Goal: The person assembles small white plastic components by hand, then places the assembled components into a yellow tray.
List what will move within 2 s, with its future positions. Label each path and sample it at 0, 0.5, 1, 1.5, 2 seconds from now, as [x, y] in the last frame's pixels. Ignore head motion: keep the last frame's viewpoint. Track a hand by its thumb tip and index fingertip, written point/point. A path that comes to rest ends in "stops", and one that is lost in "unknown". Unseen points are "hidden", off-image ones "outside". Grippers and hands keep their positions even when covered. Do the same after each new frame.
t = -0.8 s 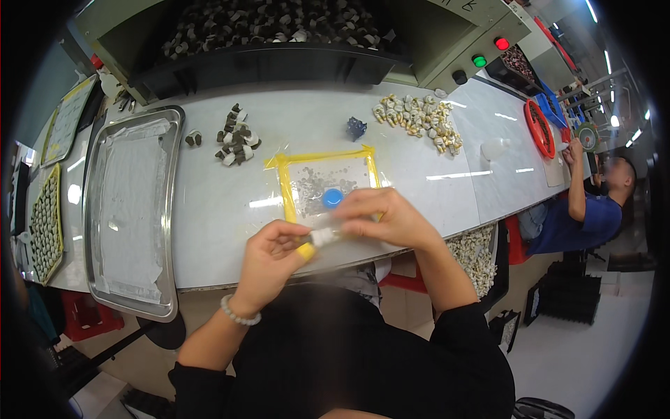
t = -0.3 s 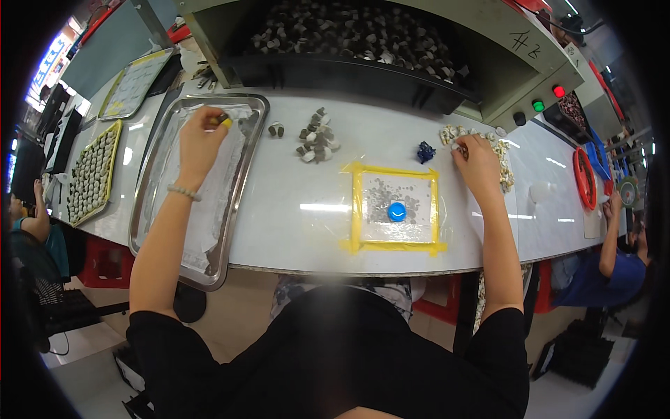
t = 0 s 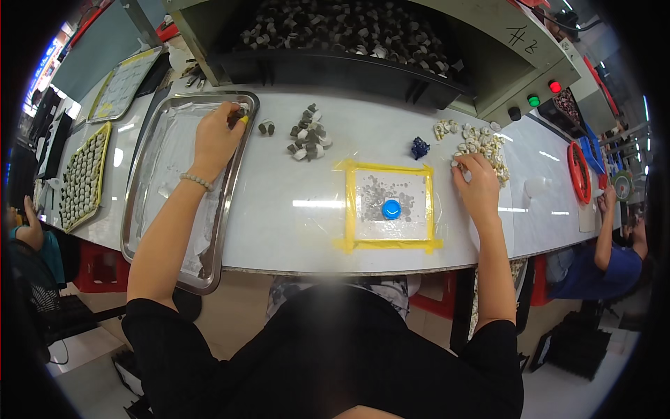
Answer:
grey and white plastic part: [269, 129] [296, 172] [329, 224] [371, 225] [376, 226]
small white and gold cap: [455, 164] [437, 197] [397, 208] [394, 209] [389, 223]
left hand: [240, 120]/[236, 111] [263, 138]/[274, 122] [314, 225]/[324, 209] [359, 230]/[362, 214] [364, 233]/[366, 218]
right hand: [458, 169]/[460, 160] [443, 202]/[440, 193] [404, 215]/[400, 205] [404, 216]/[396, 204] [395, 230]/[391, 214]

